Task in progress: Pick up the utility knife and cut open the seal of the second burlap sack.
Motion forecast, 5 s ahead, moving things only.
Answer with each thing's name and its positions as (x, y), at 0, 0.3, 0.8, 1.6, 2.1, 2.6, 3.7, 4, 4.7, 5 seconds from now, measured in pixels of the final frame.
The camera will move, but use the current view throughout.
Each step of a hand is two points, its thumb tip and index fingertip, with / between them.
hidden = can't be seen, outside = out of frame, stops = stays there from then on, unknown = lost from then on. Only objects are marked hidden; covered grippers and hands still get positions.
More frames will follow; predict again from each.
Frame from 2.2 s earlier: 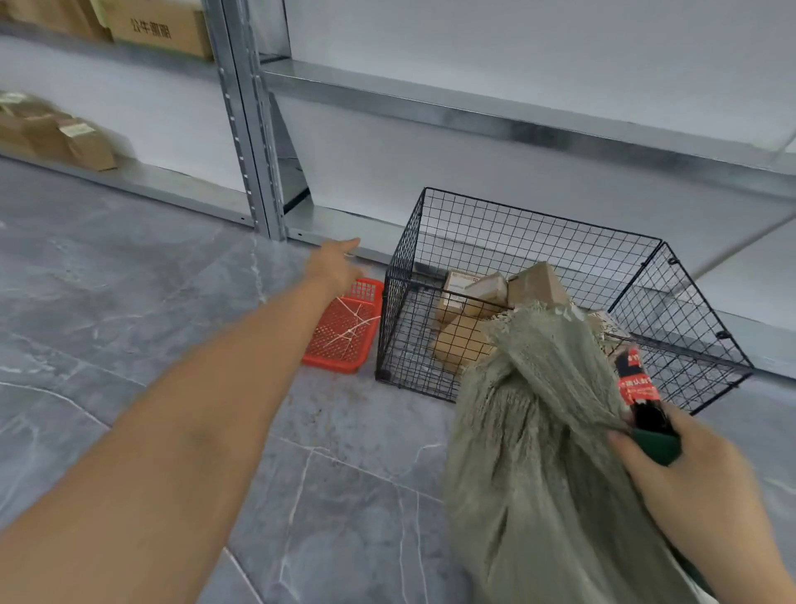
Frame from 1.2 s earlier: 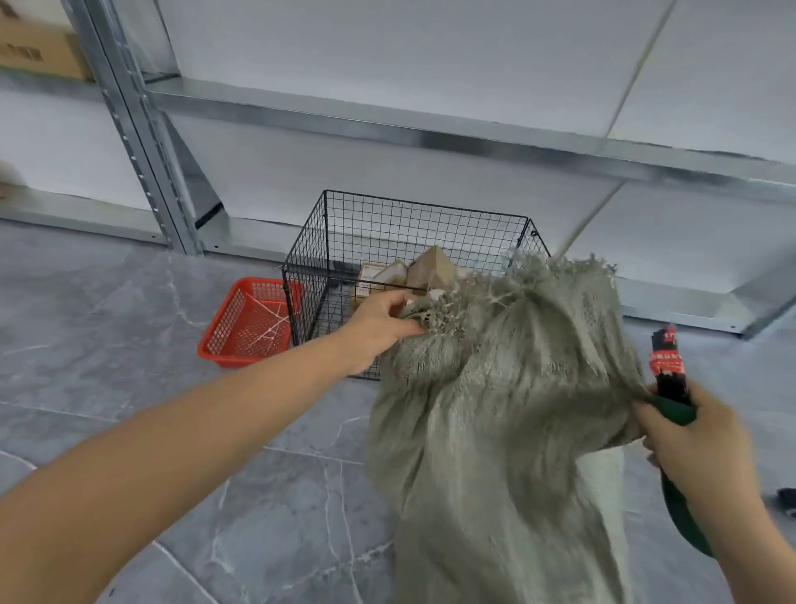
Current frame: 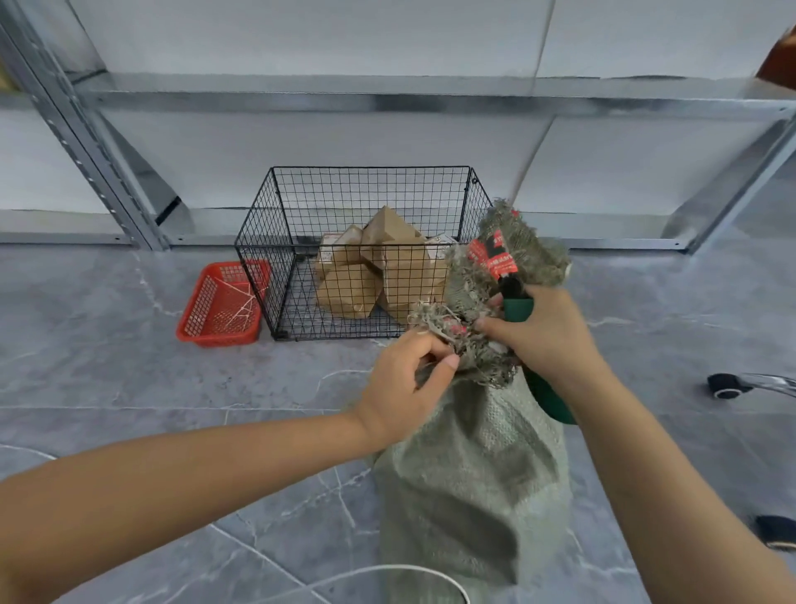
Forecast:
green woven burlap sack: (475, 442) (469, 435) (489, 425) (503, 418) (509, 412) (509, 417) (513, 409) (515, 409) (511, 409) (506, 414)
green utility knife with red tape: (522, 318) (558, 321) (633, 335) (637, 264) (661, 253) (636, 260) (659, 298) (643, 307) (607, 324) (596, 341)
left hand: (458, 351)/(455, 363) (470, 353)/(457, 369) (478, 319)/(485, 318) (529, 319)/(496, 307) (512, 296)/(509, 289) (533, 331)/(555, 272) (522, 319)/(539, 247) (521, 315)/(533, 244) (522, 326)/(542, 269) (524, 321)/(516, 314)
right hand: (470, 315)/(487, 308) (503, 317)/(515, 309) (575, 318)/(592, 314) (562, 252)/(593, 244) (593, 243)/(621, 233) (582, 261)/(610, 253) (605, 306)/(613, 311) (588, 301)/(588, 298) (551, 328)/(550, 319) (554, 334)/(547, 332)

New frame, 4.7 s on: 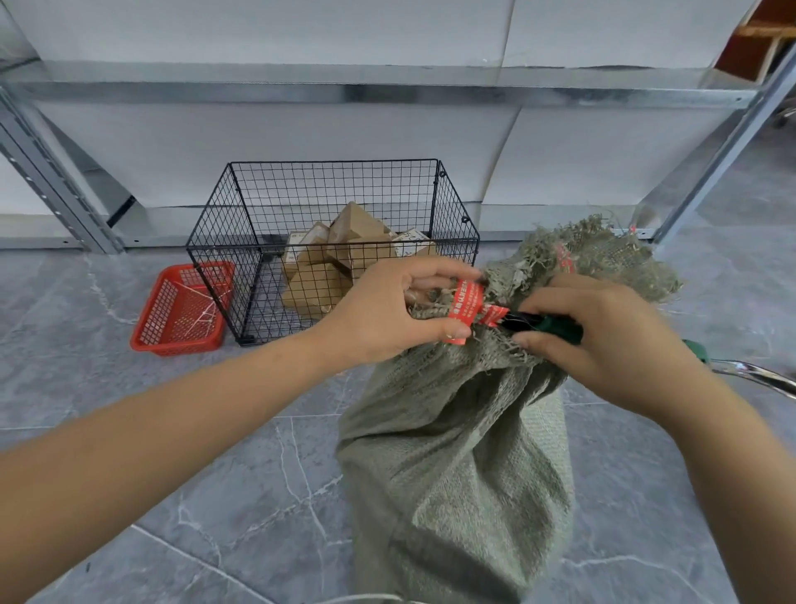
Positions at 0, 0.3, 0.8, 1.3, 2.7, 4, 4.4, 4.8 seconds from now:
green woven burlap sack: (463, 423) (459, 427) (466, 434) (477, 427) (467, 435) (436, 447) (440, 452) (446, 449)
green utility knife with red tape: (562, 328) (551, 345) (543, 323) (541, 309) (609, 306) (587, 309) (589, 318) (609, 330)
left hand: (475, 332)/(491, 272) (477, 327)/(468, 320) (474, 282)/(466, 274) (488, 271)/(477, 268) (536, 265)/(513, 274) (473, 282)/(446, 294) (513, 332)/(493, 293) (502, 308)/(491, 327)
right hand: (506, 333)/(506, 323) (508, 339)/(503, 336) (502, 311)/(494, 308) (513, 299)/(508, 309) (558, 279)/(559, 299) (514, 337)/(514, 318) (530, 333)/(518, 317) (528, 361)/(525, 327)

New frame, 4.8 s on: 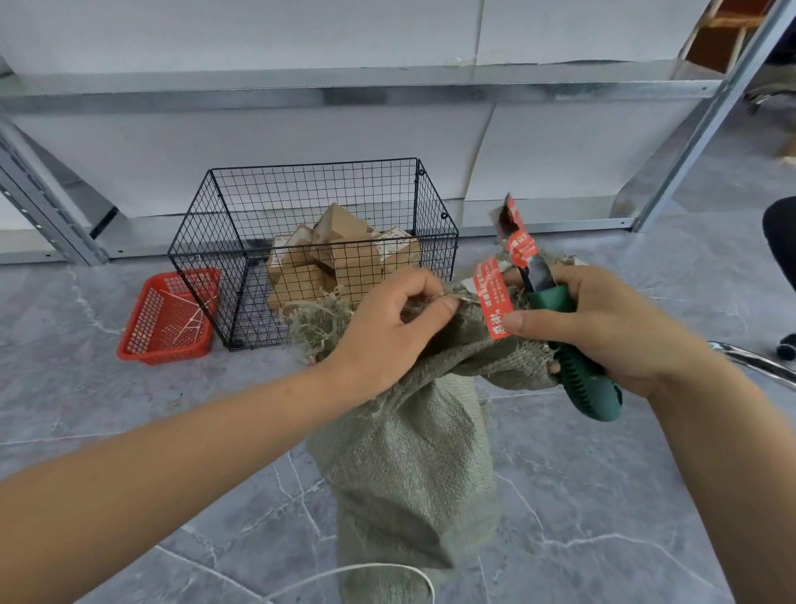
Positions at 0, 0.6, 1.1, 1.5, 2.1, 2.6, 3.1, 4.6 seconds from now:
green utility knife with red tape: (556, 309) (552, 328) (564, 327) (621, 316) (599, 320) (578, 334) (529, 372) (531, 388)
left hand: (463, 295)/(453, 313) (474, 320)/(489, 320) (464, 307)/(474, 313) (495, 327)/(485, 261) (501, 343)/(496, 255) (479, 323)/(486, 296) (468, 317)/(475, 298) (490, 289)/(493, 295)
right hand: (483, 342)/(483, 311) (511, 336)/(477, 289) (492, 326)/(502, 322) (581, 321)/(586, 326) (549, 322)/(551, 319) (535, 334)/(528, 324) (505, 362)/(510, 336) (503, 355)/(489, 344)

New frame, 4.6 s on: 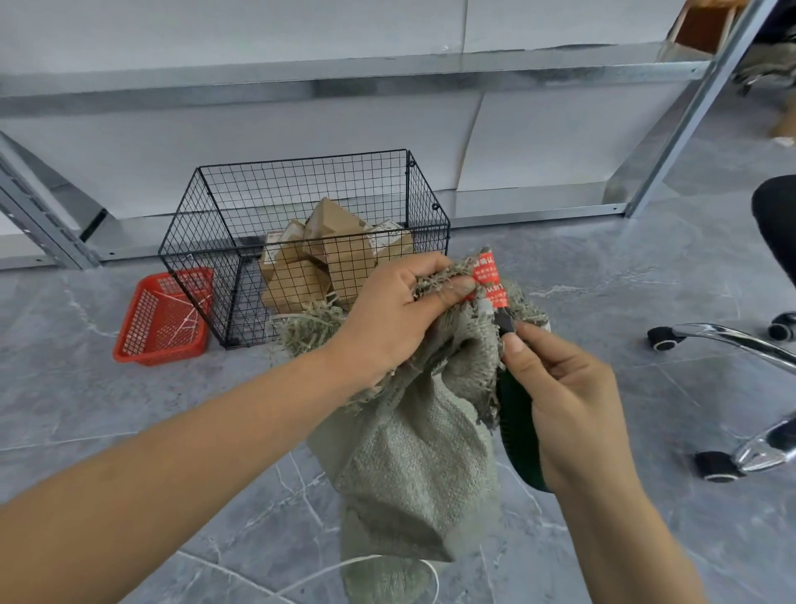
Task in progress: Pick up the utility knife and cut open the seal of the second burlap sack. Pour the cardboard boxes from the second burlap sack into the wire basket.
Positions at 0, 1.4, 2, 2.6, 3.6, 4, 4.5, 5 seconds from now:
green woven burlap sack: (410, 430) (401, 420) (420, 442) (414, 445) (420, 451) (395, 440) (389, 413) (378, 409)
green utility knife with red tape: (512, 371) (551, 347) (568, 384) (542, 507) (539, 521) stops
left hand: (476, 276)/(480, 282) (458, 317)/(460, 228) (514, 387)/(524, 312) (533, 464)/(535, 403) (509, 411)/(510, 337) (417, 376)/(422, 307) (370, 430)/(355, 378) (323, 378)/(313, 386)
right hand: (490, 341)/(476, 331) (528, 312)/(513, 307) (575, 360)/(551, 350) (535, 480)/(548, 480) (471, 422)/(484, 397) (418, 339)/(437, 302) (413, 383)/(423, 343) (438, 363)/(433, 374)

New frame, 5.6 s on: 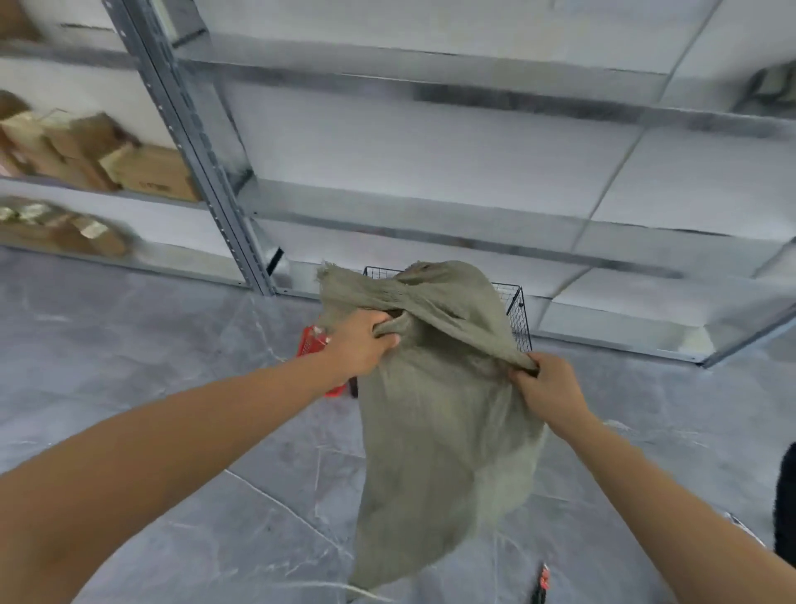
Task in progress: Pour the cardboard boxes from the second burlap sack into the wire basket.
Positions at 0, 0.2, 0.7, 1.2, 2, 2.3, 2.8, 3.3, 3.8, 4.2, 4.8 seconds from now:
green woven burlap sack: (435, 411) (425, 362) (454, 312) (444, 298) (400, 309) (395, 306) (414, 270) (431, 250) (421, 250) (414, 238) (462, 210)
left hand: (397, 339)/(391, 347) (381, 274)/(373, 280) (405, 272)/(408, 276) (411, 275)/(410, 279) (391, 281)/(376, 268) (387, 293)/(374, 282) (444, 310)/(426, 291) (413, 238)/(413, 242) (390, 231)/(394, 229) (373, 217)/(373, 220) (390, 158)/(398, 165)
right hand: (514, 373)/(516, 381) (510, 309)/(509, 315) (496, 277)/(494, 283) (475, 281)/(472, 280) (442, 343)/(446, 310) (447, 323)/(447, 324) (480, 261)/(476, 263) (478, 244)/(491, 251) (471, 284)/(471, 260) (489, 240)/(482, 239) (548, 149)/(530, 157)

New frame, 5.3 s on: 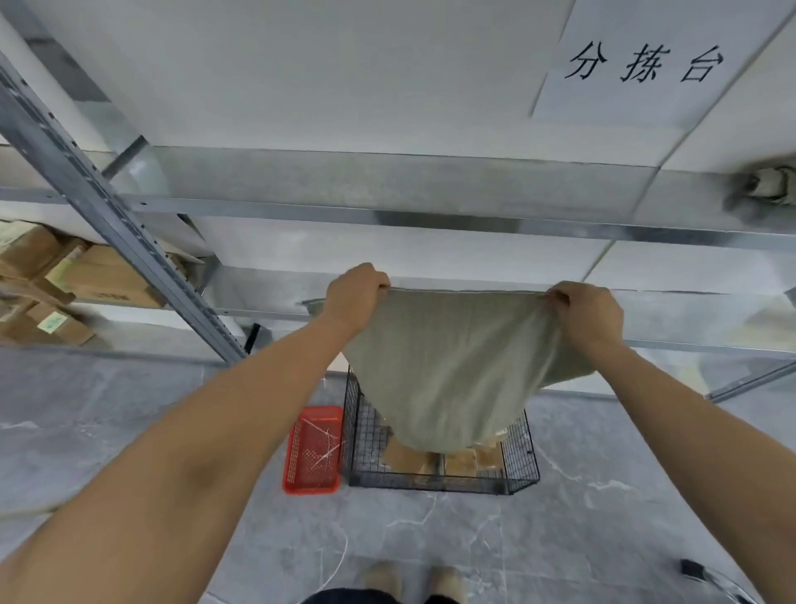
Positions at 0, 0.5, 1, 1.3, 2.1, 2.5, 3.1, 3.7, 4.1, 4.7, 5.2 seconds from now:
green woven burlap sack: (448, 361) (444, 351) (439, 326) (444, 315) (440, 299) (414, 305) (414, 268) (437, 272) (437, 316) (447, 297) (441, 285)
left hand: (380, 285)/(386, 290) (370, 262)/(373, 269) (360, 224)/(361, 234) (351, 208)/(350, 217) (335, 135)/(334, 137) (300, 122)/(303, 125) (297, 98)/(279, 90) (445, 50)/(452, 74) (520, 2)/(485, 114) (476, 86)/(499, 101) (418, 58)/(445, 61)
right hand: (561, 294)/(546, 295) (559, 276)/(538, 277) (558, 249)/(551, 261) (557, 212)/(551, 217) (570, 152)/(567, 153) (581, 164)/(585, 167) (616, 113)/(621, 133) (476, 55)/(490, 62) (472, 84)/(455, 95) (582, 40)/(573, 27) (601, 84)/(633, 99)

